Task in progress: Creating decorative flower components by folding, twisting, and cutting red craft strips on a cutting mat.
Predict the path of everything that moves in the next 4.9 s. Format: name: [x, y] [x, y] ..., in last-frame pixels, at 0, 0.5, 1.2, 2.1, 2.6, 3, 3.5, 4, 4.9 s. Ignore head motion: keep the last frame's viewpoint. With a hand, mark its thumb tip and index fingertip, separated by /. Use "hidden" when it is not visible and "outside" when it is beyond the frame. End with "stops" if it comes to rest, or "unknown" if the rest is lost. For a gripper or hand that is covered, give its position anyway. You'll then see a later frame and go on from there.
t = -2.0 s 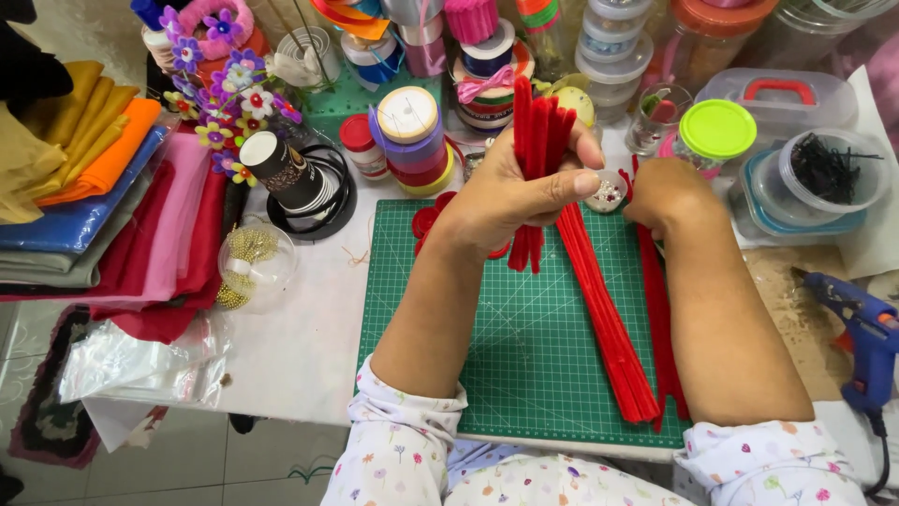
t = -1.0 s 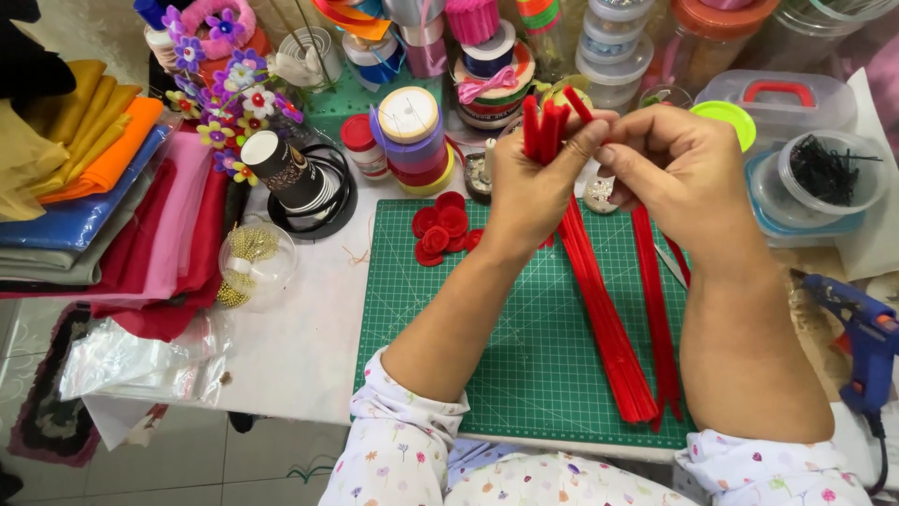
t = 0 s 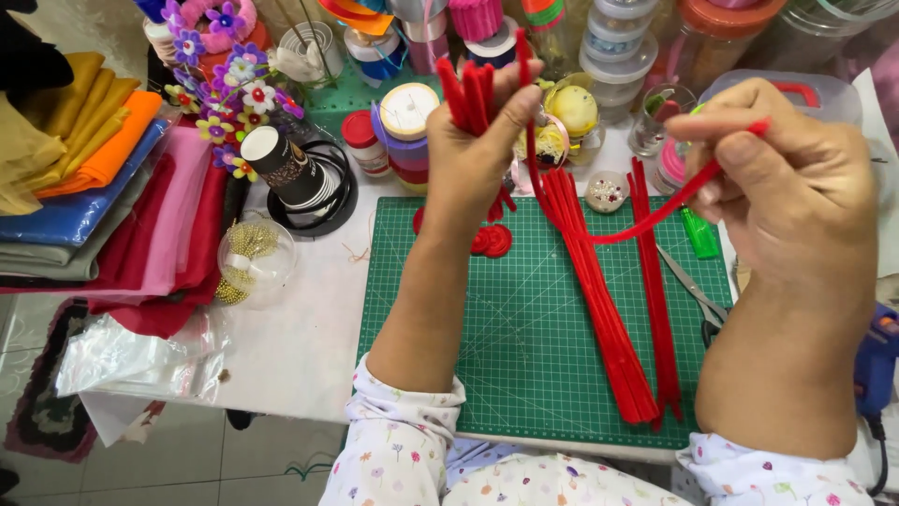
bunch of short folded red pipe cleaners: [479, 138] [580, 163] [581, 162] [505, 144] [457, 137] stops
single red pipe cleaner: [597, 239] [618, 238] [619, 231] [591, 136] [542, 115] [532, 110] [526, 112] [526, 114] hidden
left hand: [533, 97]/[534, 66] [647, 159]/[645, 155] [646, 164]/[649, 137] [538, 99]/[554, 99] [453, 78]/[468, 72] [454, 77]/[468, 68] [447, 78]/[465, 72] [448, 76]/[464, 72] [414, 78]/[449, 83]
right hand: [726, 131]/[684, 123] [660, 124]/[661, 90] [653, 125]/[660, 128] [671, 125]/[661, 84] [595, 177]/[595, 135] [606, 159]/[614, 158] [597, 164]/[615, 153] [595, 167]/[617, 155] [653, 136]/[657, 121]

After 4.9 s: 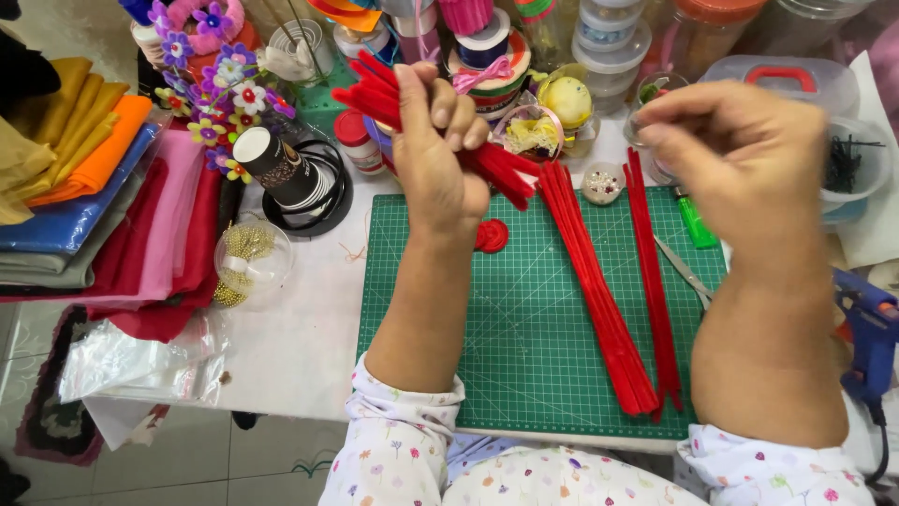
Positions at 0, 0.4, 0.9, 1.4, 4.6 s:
bunch of short folded red pipe cleaners: [442, 134] [373, 142] [363, 144] [363, 136] [461, 130]
black-handled scissors: [687, 278] [687, 278] [701, 290] [719, 275] hidden
left hand: [400, 75]/[436, 78] [302, 86]/[346, 104] [291, 91]/[335, 112] [347, 83]/[380, 102] [474, 74]/[499, 61]
right hand: [645, 126]/[648, 111] [690, 241]/[701, 229] [673, 269]/[681, 253] [706, 216]/[709, 200] unknown

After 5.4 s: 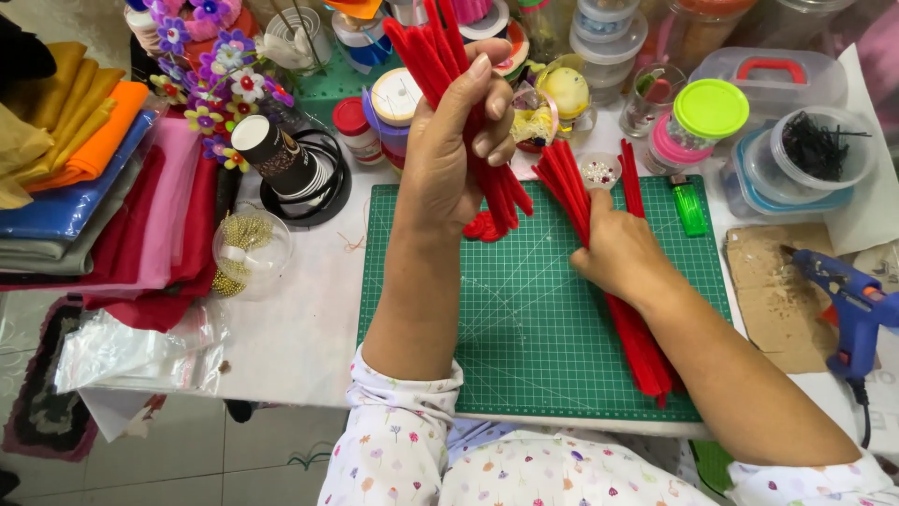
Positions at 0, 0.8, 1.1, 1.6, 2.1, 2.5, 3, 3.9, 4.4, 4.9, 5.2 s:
bunch of short folded red pipe cleaners: [461, 119] [466, 123] [455, 122] [522, 156] [553, 223] [549, 229] [554, 240] [554, 260] stops
thick bundle of long red pipe cleaners: [607, 271] [754, 158] [738, 166] [727, 162] stops
short red pipe cleaner: hidden hidden hidden hidden hidden hidden [577, 218] [620, 217] [560, 203] [539, 234] [535, 233]
left hand: [485, 63]/[503, 52] [486, 64]/[502, 54] [480, 61]/[500, 52] [534, 107]/[536, 94] [560, 189]/[578, 182] [571, 210]/[567, 190] [578, 219]/[572, 196] [585, 209]/[575, 170] [560, 194]/[559, 197] [554, 199]/[547, 171] [547, 192]/[544, 176]
right hand: [584, 253]/[593, 196] [733, 145]/[807, 72] [756, 149]/[757, 119] [621, 244]/[615, 217] [611, 182]/[609, 178] [584, 182]/[579, 174] [592, 205]/[592, 206] [630, 187]/[631, 177] [521, 271]/[507, 260] unknown

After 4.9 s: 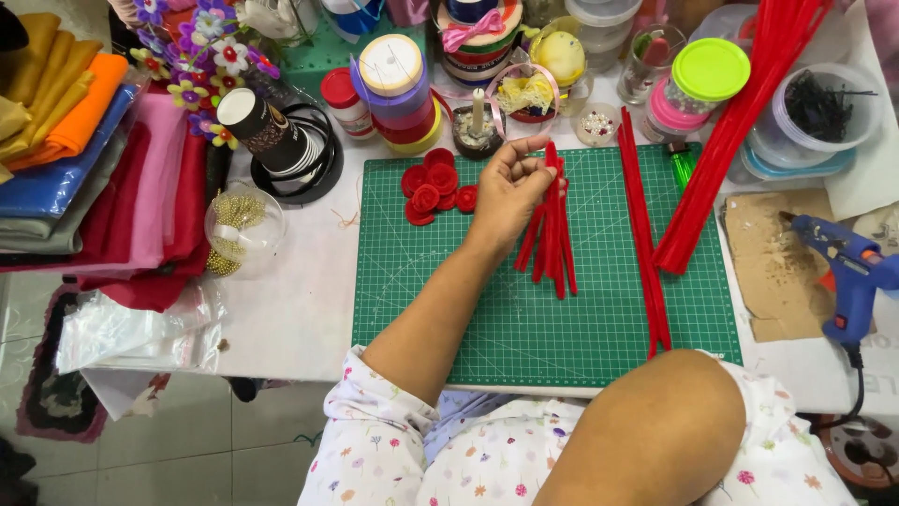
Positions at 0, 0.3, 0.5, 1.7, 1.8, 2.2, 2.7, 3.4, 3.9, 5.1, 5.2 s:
black-handled scissors: hidden hidden hidden [522, 163] [524, 162] [566, 184] [556, 189] [539, 199] [566, 185] stops
short red pipe cleaner: [538, 208] [534, 207] [524, 203] [495, 186] [496, 187] [514, 200] [486, 162] [476, 162] [506, 186] [536, 190] [522, 218]
left hand: [553, 170]/[546, 142] [546, 164]/[543, 147] [532, 156]/[524, 139] [500, 126]/[508, 114] [501, 128]/[508, 114] [531, 141]/[542, 127] [478, 118]/[481, 106] [470, 116]/[475, 110] [521, 145]/[523, 140] [543, 160]/[535, 142] [537, 162]/[533, 142]

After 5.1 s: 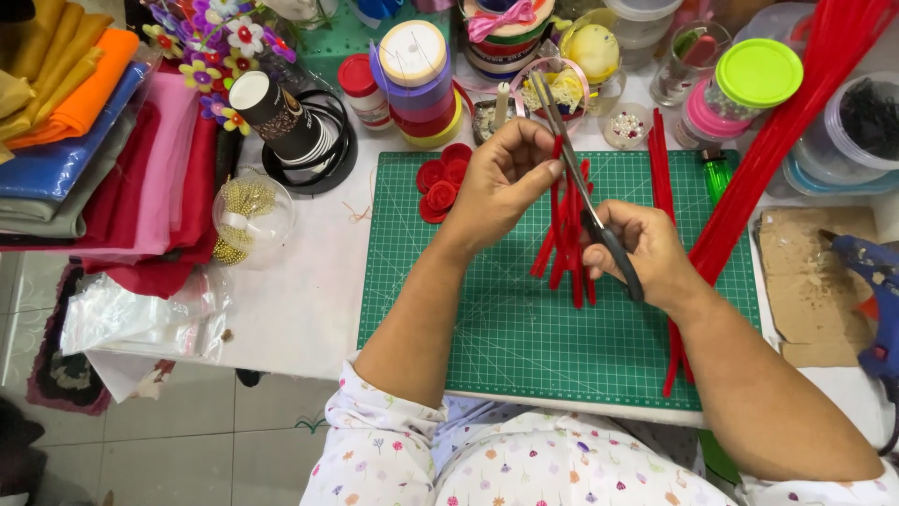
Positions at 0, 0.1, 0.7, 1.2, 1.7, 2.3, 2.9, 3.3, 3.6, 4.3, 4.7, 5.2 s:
black-handled scissors: [584, 197] [584, 197] [582, 198] [595, 198] [581, 197] [584, 200] [583, 198] [582, 197] [580, 197] [599, 185] [650, 166] [648, 164]
short red pipe cleaner: [556, 197] [539, 225] [543, 153] [556, 154] [555, 136] [563, 134] [565, 149] [565, 151] [563, 150] [527, 220] [586, 162] [571, 169]
left hand: [566, 165]/[559, 146] [559, 167]/[557, 145] [551, 151]/[547, 146] [553, 160]/[554, 158] [533, 134]/[532, 129] [543, 142]/[543, 137] [554, 152]/[557, 154] [552, 153]/[558, 156] [549, 154]/[556, 157] [549, 169]/[547, 161] [572, 168]/[564, 172] [559, 196]/[569, 189]
right hand: [573, 255]/[584, 248] [575, 250]/[592, 241] [570, 250]/[596, 225] [605, 250]/[605, 250] [613, 230]/[564, 260] [590, 237]/[573, 248] [579, 242]/[581, 253] [572, 232]/[583, 254] [571, 230]/[583, 255] [614, 218]/[607, 249] [664, 197]/[644, 226] [658, 196]/[643, 222]

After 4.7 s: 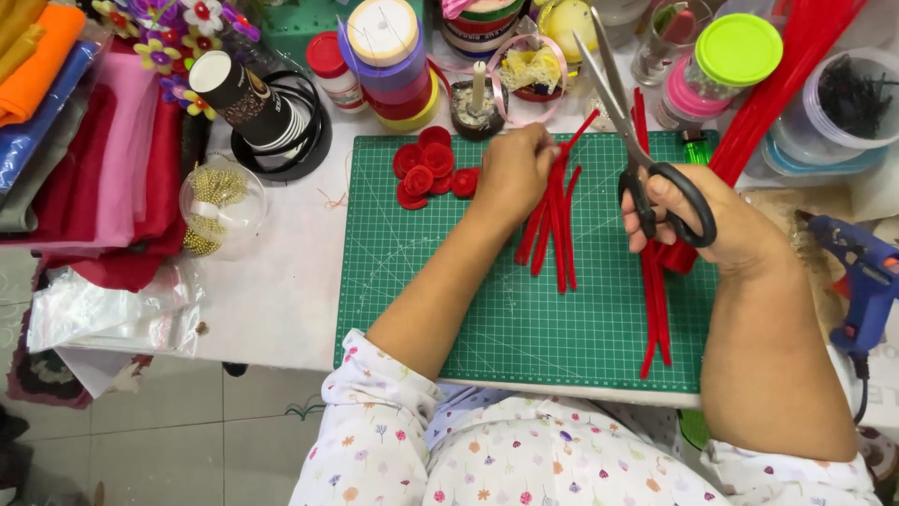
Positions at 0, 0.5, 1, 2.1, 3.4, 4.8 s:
black-handled scissors: [632, 148] [630, 145] [661, 122] [662, 119] [565, 191] [591, 174]
short red pipe cleaner: [569, 143] [554, 151] [592, 159] hidden hidden hidden
short red pipe cleaner: hidden [529, 208] [561, 216] [590, 240] [486, 130] [539, 150]
left hand: [554, 151]/[547, 155] [542, 179]/[552, 172] [577, 200]/[584, 182] [608, 207]/[597, 215] [478, 97]/[486, 108] [541, 153]/[534, 170]
right hand: [645, 179]/[626, 209] [639, 178]/[625, 205] [596, 179]/[621, 162] [618, 194]/[628, 171] [599, 242]/[571, 253] [637, 210]/[596, 244]

